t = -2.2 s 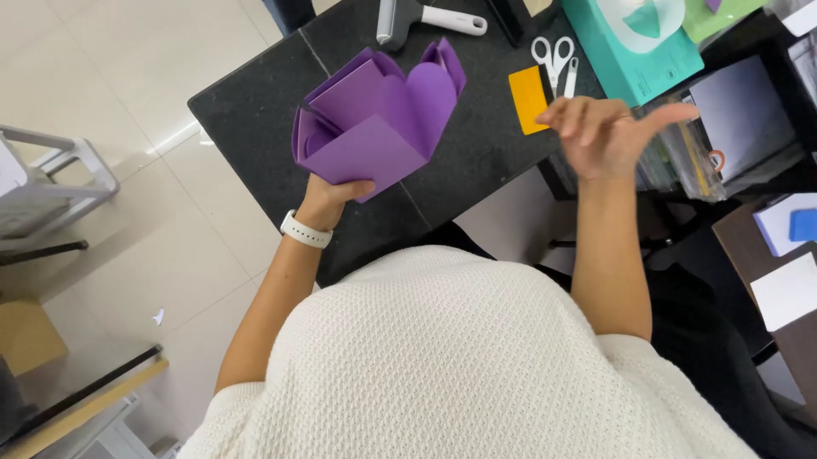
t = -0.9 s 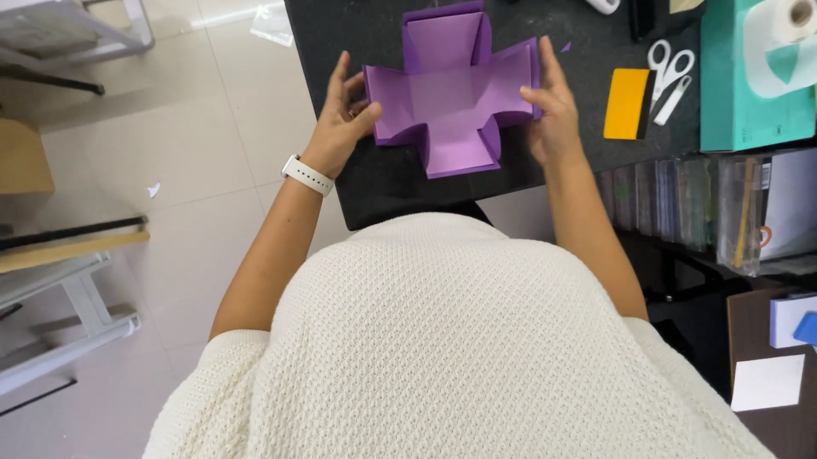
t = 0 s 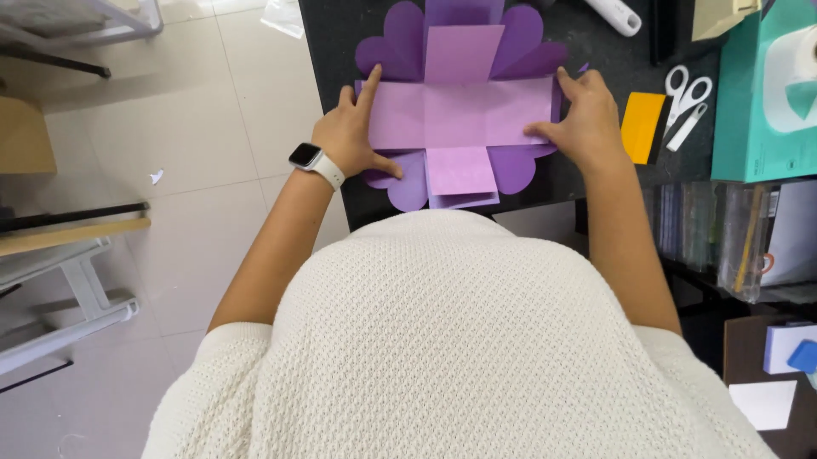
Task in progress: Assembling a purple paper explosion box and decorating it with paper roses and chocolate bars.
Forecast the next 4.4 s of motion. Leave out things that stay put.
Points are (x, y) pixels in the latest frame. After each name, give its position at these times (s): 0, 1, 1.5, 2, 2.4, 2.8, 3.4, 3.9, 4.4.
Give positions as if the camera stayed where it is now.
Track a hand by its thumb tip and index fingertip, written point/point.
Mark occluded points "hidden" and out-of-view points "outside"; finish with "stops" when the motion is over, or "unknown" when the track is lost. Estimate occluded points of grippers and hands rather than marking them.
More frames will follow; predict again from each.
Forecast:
dark purple paper box with heart-shaped corners: (460, 115) (497, 103) stops
light purple cross-shaped paper insert: (456, 115) (630, 78) (588, 83) (534, 90) (485, 95) (448, 120) (445, 111) (440, 111) (380, 112)
left hand: (405, 178)/(377, 65) (388, 148)/(373, 139) (429, 186)/(420, 121) (454, 241)/(470, 231) (420, 125)/(466, 101) (394, 139)/(409, 140) (393, 134)/(403, 137) (401, 125)/(420, 137) (343, 141)/(376, 149)
right hand: (525, 131)/(564, 68) (772, 54)/(779, 44) unknown

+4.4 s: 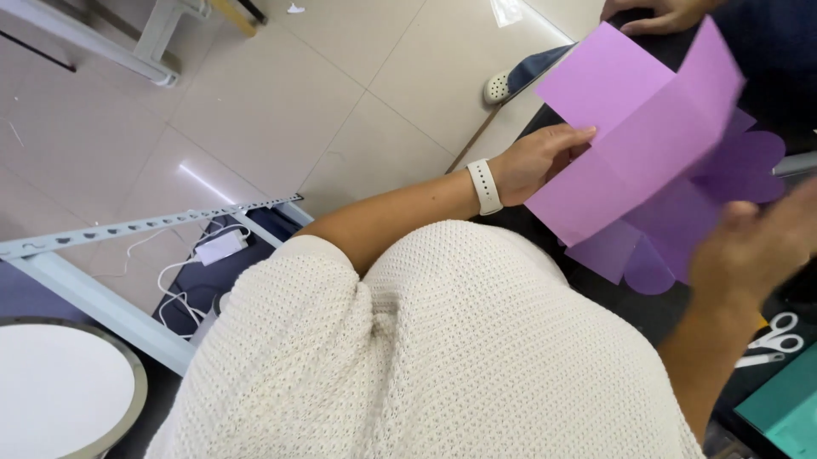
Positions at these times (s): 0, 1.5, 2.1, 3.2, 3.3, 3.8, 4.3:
light purple cross-shaped paper insert: (654, 138) (723, 206) (717, 198) (792, 224) (733, 203) (652, 174) (638, 180)
left hand: (597, 130)/(609, 158) (670, 169)/(671, 192) (657, 166)/(661, 186) (667, 174)/(668, 117) (654, 172)/(650, 145) (605, 147)/(599, 138) (591, 154)/(585, 131)

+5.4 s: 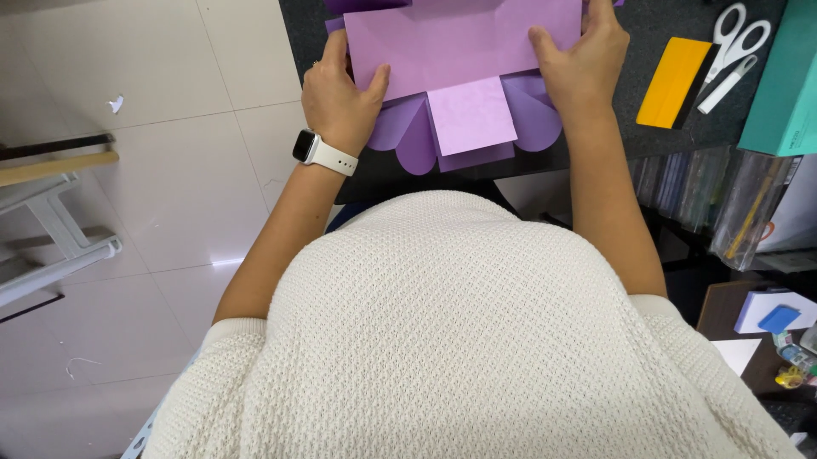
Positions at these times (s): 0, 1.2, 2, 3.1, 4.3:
left hand: (384, 66)/(356, 45) (359, 56)/(352, 64) (362, 54)/(351, 63) (358, 54)/(345, 65) (425, 76)/(431, 41)
right hand: (531, 27)/outside (561, 16)/outside (560, 16)/outside (553, 19)/outside (546, 25)/(566, 9)

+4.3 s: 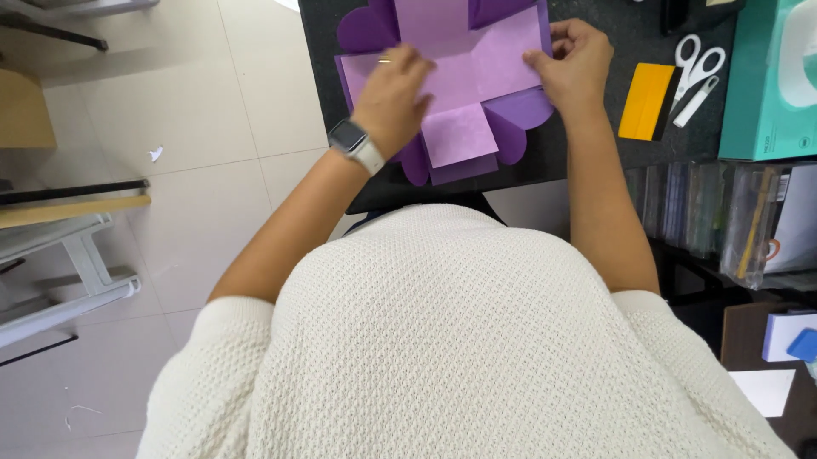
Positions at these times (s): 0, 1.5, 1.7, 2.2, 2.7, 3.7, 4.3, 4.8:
orange squeegee card with black edge: (650, 102) (650, 102) (650, 102) (646, 80) (471, 79) (604, 101) stops
left hand: (423, 93)/(427, 63) (448, 113)/(463, 69) (442, 109)/(463, 70) (440, 113)/(461, 72) (441, 115)/(458, 34) (368, 161)/(355, 134) (368, 162)/(366, 148) (367, 161)/(365, 150)
right hand: (525, 49)/(540, 36) (500, 132)/(497, 120) (635, 102)/(666, 86) (636, 89)/(641, 91) (472, 89)/(480, 64) (525, 99)/(581, 39) (425, 175)/(435, 133) (498, 140)/(557, 61)

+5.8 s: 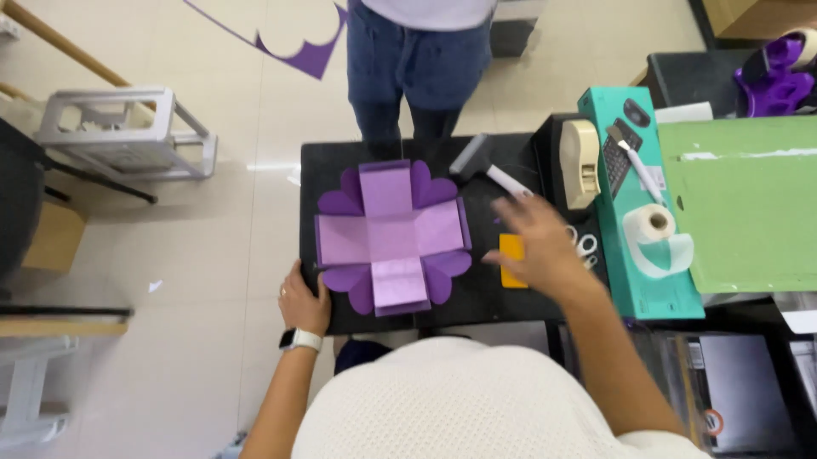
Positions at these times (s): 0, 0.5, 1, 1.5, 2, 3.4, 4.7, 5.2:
left hand: (322, 280)/(298, 263) (321, 276)/(302, 268) (315, 280)/(300, 272) (305, 279)/(299, 274) (309, 240)/(305, 240) (344, 231)/(338, 228) (326, 239)/(323, 238) (331, 233)/(328, 233)
right hand: (487, 264)/(495, 213) (498, 294)/(491, 234) (751, 323)/(604, 255) (484, 235)/(488, 217) (462, 221)/(468, 228) (457, 227)/(462, 221) (451, 233)/(460, 228) (450, 226)/(457, 227)

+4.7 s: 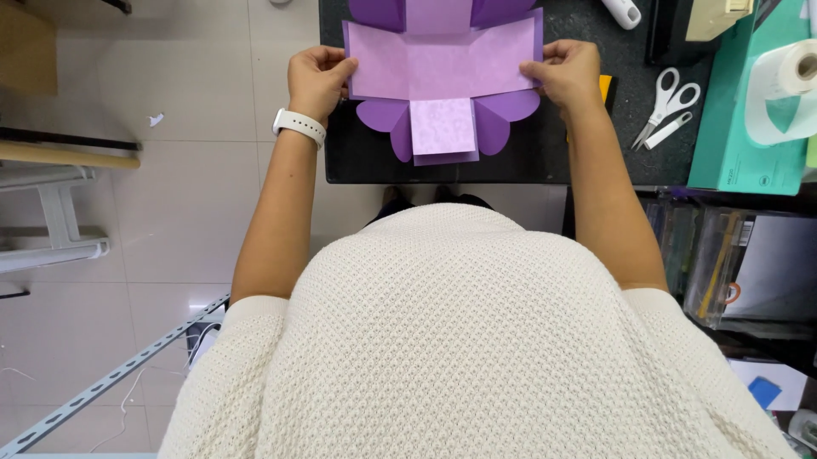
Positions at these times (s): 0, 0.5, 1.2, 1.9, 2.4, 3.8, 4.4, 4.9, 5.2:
left hand: (357, 59)/(352, 57) (364, 50)/(360, 51) (359, 60)/(353, 59) (355, 58)/(348, 57) (352, 57)/(339, 49) (448, 108)/(447, 59) stops
right hand: (518, 66)/(531, 60) (518, 56)/(527, 58) (518, 55)/(526, 59) (515, 54)/(525, 58) (514, 54)/(524, 58) (511, 84)/(513, 64) (555, 62)/(555, 39) (501, 87)/(519, 59) (499, 87)/(515, 54)

